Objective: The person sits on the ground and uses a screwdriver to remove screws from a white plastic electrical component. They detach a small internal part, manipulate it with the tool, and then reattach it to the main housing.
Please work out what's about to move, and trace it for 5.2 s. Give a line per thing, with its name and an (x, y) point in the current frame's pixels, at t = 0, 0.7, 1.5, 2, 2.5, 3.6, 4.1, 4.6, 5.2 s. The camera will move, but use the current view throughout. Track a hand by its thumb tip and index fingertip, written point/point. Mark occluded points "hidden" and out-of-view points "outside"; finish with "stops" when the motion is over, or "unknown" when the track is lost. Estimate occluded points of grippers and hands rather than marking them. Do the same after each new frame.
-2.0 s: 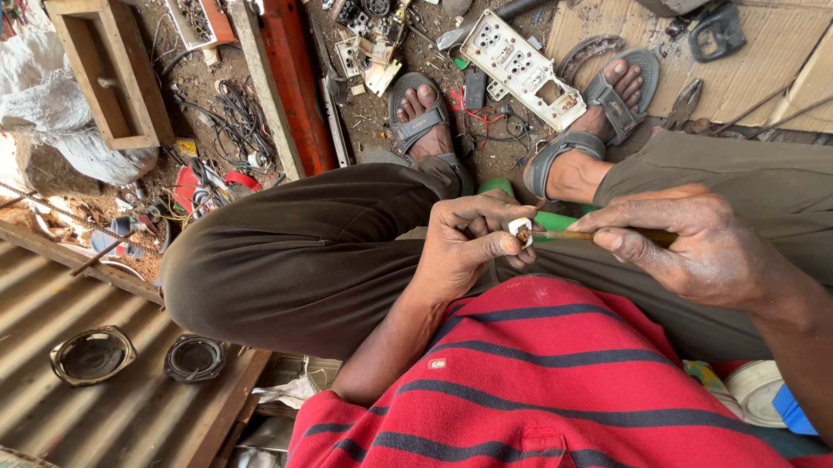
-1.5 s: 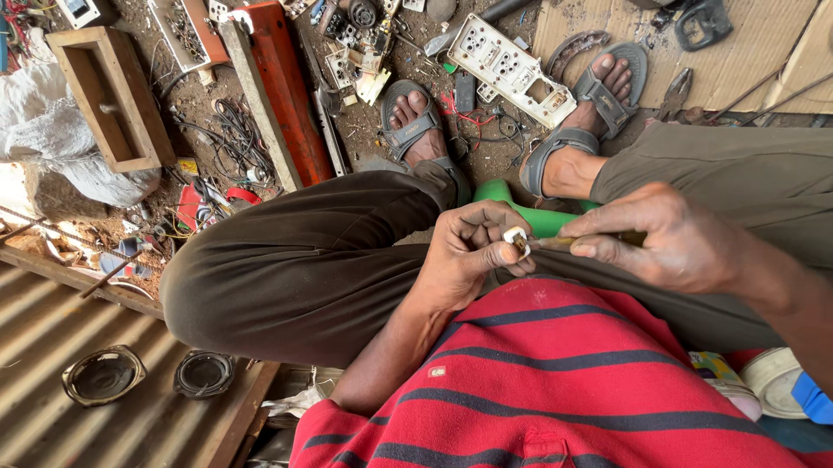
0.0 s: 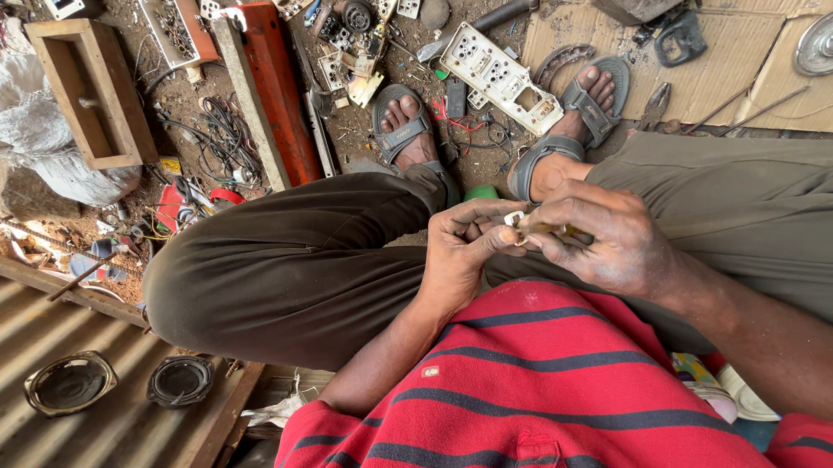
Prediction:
small white electrical switch: (515, 225) (505, 216) (508, 223) (512, 216) (523, 226) (489, 202) (488, 203) (491, 204) (485, 199)
yellow-handled screwdriver: (560, 231) (562, 216) (567, 214) (566, 207) (562, 208) (539, 211) (547, 203) (546, 213) (547, 178)
left hand: (516, 234)/(519, 208) (511, 228)/(514, 198) (511, 232)/(512, 203) (510, 228)/(512, 199) (513, 231)/(514, 187) (497, 217)/(487, 184) (495, 218)/(488, 185) (498, 217)/(490, 185) (488, 214)/(480, 179)
right hand: (535, 240)/(535, 223) (535, 225)/(531, 209) (532, 231)/(534, 206) (545, 225)/(536, 219) (544, 230)/(542, 227) (513, 221)/(510, 199) (511, 216)/(518, 202) (513, 223)/(519, 209) (538, 206)/(526, 185)

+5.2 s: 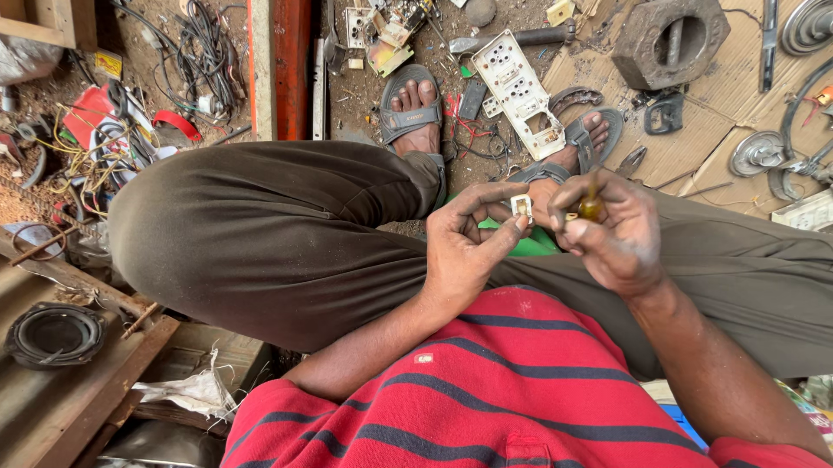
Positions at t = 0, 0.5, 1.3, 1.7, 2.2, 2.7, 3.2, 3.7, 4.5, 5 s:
small white electrical switch: (522, 208) (526, 209) (530, 212) (532, 216) (499, 206) (3, 320) outside (361, 216) (534, 260) (518, 233)
yellow-handled screwdriver: (591, 203) (576, 220) (569, 230) (564, 248) (587, 168) (583, 150) (577, 129) (570, 101) (584, 265) (589, 254)
left hand: (522, 223)/(522, 187) (515, 212)/(525, 186) (518, 213)/(529, 191) (518, 216)/(533, 197) (490, 208)/(500, 178) (10, 352)/outside outside (347, 231)/(354, 176) (522, 248)/(544, 240) (505, 234)/(517, 213)
right hand: (575, 227)/(567, 205) (541, 225)/(550, 207) (539, 230)/(547, 215) (548, 244)/(547, 216) (544, 169)/(553, 162) (447, 33)/(435, 47) outside (534, 127)/(533, 83) (556, 276)/(549, 242) (572, 264)/(567, 217)

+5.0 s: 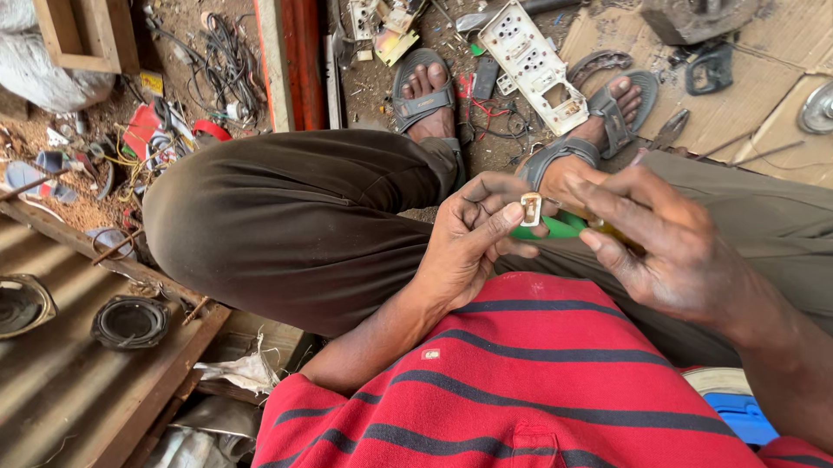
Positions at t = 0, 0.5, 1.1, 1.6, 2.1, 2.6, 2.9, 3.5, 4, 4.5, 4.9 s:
yellow-handled screwdriver: (605, 226) (604, 230) (606, 231) (607, 231) (558, 208) (570, 209) (576, 210) stops
right hand: (589, 238)/(579, 189) (595, 236)/(589, 208) (595, 236)/(587, 208) (592, 242)/(583, 211) (610, 244)/(573, 207) (587, 244)/(595, 204) (602, 244)/(587, 212) (601, 238)/(599, 201) (596, 244)/(605, 210) (600, 232)/(603, 199) (595, 236)/(605, 206)

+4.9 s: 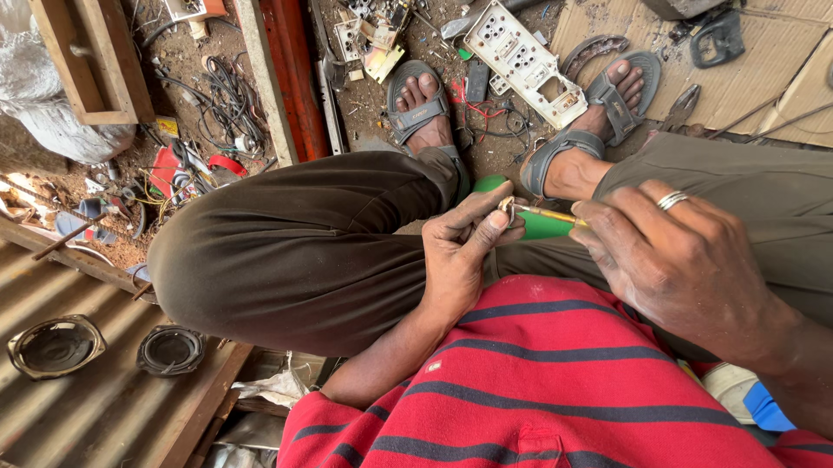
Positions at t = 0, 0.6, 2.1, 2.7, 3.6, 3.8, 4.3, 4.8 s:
small white electrical switch: (506, 209) (515, 213) (522, 231) (514, 228) (508, 211) (510, 210) (507, 211) (514, 220)
yellow-handled screwdriver: (562, 217) (589, 214) (776, 9) outside (562, 219) (592, 219) (560, 221) (587, 223)
left hand: (502, 216)/(508, 187) (507, 216)/(517, 189) (518, 227)/(535, 206) (512, 231)/(524, 198) (495, 213)/(510, 184) (504, 215)/(513, 183) (501, 213)/(515, 182) (507, 214)/(524, 196)
right hand: (582, 242)/(587, 212) (583, 224)/(594, 204) (720, 34)/(743, 29) (629, 15)/outside (579, 236)/(547, 214) (583, 238)/(549, 212) (572, 236)/(548, 218) (572, 229)/(555, 206)

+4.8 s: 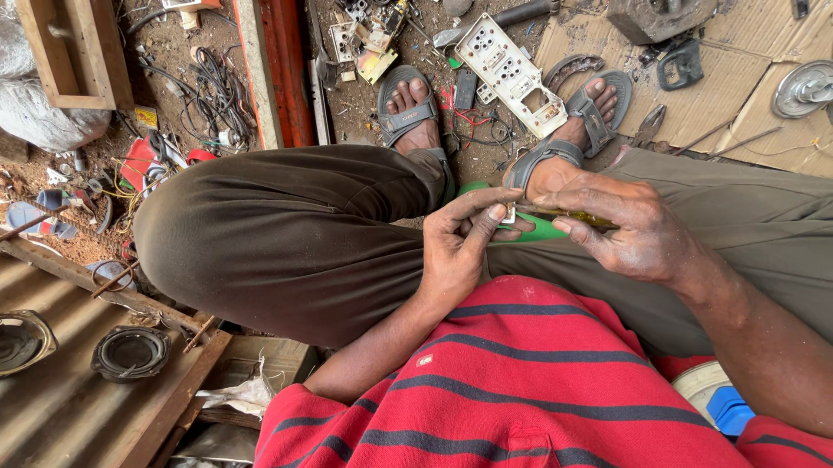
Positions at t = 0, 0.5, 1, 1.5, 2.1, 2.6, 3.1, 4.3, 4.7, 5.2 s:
small white electrical switch: (508, 213) (490, 210) (514, 211) (511, 209) (471, 238) hidden hidden hidden hidden hidden
yellow-handled screwdriver: (575, 216) (577, 211) (552, 204) (545, 218) (570, 208) (611, 140) (616, 114) (553, 63) (605, 105) (628, 152)
white plastic switchboard panel: (510, 74) (510, 74) (510, 74) (510, 74) (510, 74) (510, 74) (510, 74) (510, 67) (504, 98) (507, 123)
left hand: (501, 208)/(517, 191) (483, 196)/(497, 194) (503, 205)/(509, 177) (505, 204)/(509, 179) (498, 237)/(501, 227) outside outside (124, 72)/(83, 43) (324, 237)/(271, 163) (493, 176)/(512, 128)
right hand: (561, 223)/(547, 200) (561, 219)/(551, 198) (522, 225)/(530, 186) (522, 223)/(527, 200) (534, 236)/(536, 205) (576, 150)/(581, 142) (579, 121)/(588, 121) (534, 80)/(545, 61) (570, 140)/(576, 103) (596, 177)/(584, 141)

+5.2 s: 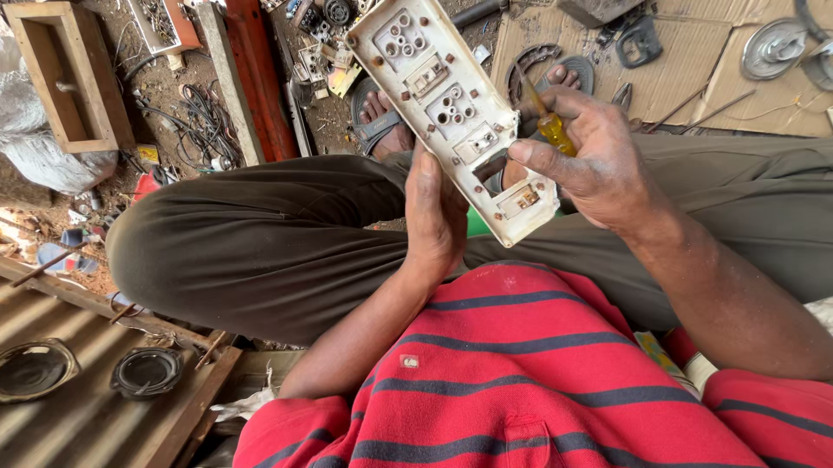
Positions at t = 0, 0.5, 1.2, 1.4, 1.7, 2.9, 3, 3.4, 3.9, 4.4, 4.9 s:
yellow-handled screwdriver: (549, 125) (529, 144) (518, 160) (515, 165) (510, 173) (503, 225) (500, 224) (494, 227) (492, 225) (484, 225) (484, 225)
white plastic switchboard panel: (449, 114) (435, 123) (514, 108) (512, 103) (417, 135) (377, 158) (381, 171) (396, 222) (391, 252) (394, 198) (389, 196)
left hand: (426, 161)/(451, 118) (417, 160)/(481, 131) (420, 182)/(454, 112) (446, 207)/(450, 111) (409, 160)/(467, 139) (370, 228)/(436, 170) (384, 222)/(434, 179) (417, 287)/(425, 133) (428, 153)/(487, 189) (423, 224)/(450, 176) (396, 257)/(442, 208)
right hand: (519, 152)/(512, 121) (493, 164)/(497, 140) (488, 168)/(487, 145) (484, 173)/(488, 157) (488, 173)/(483, 145) (532, 252)/(510, 217) (529, 253)/(509, 218) (520, 253)/(503, 221) (512, 249)/(500, 219) (519, 247)/(497, 220) (521, 246)/(492, 209)

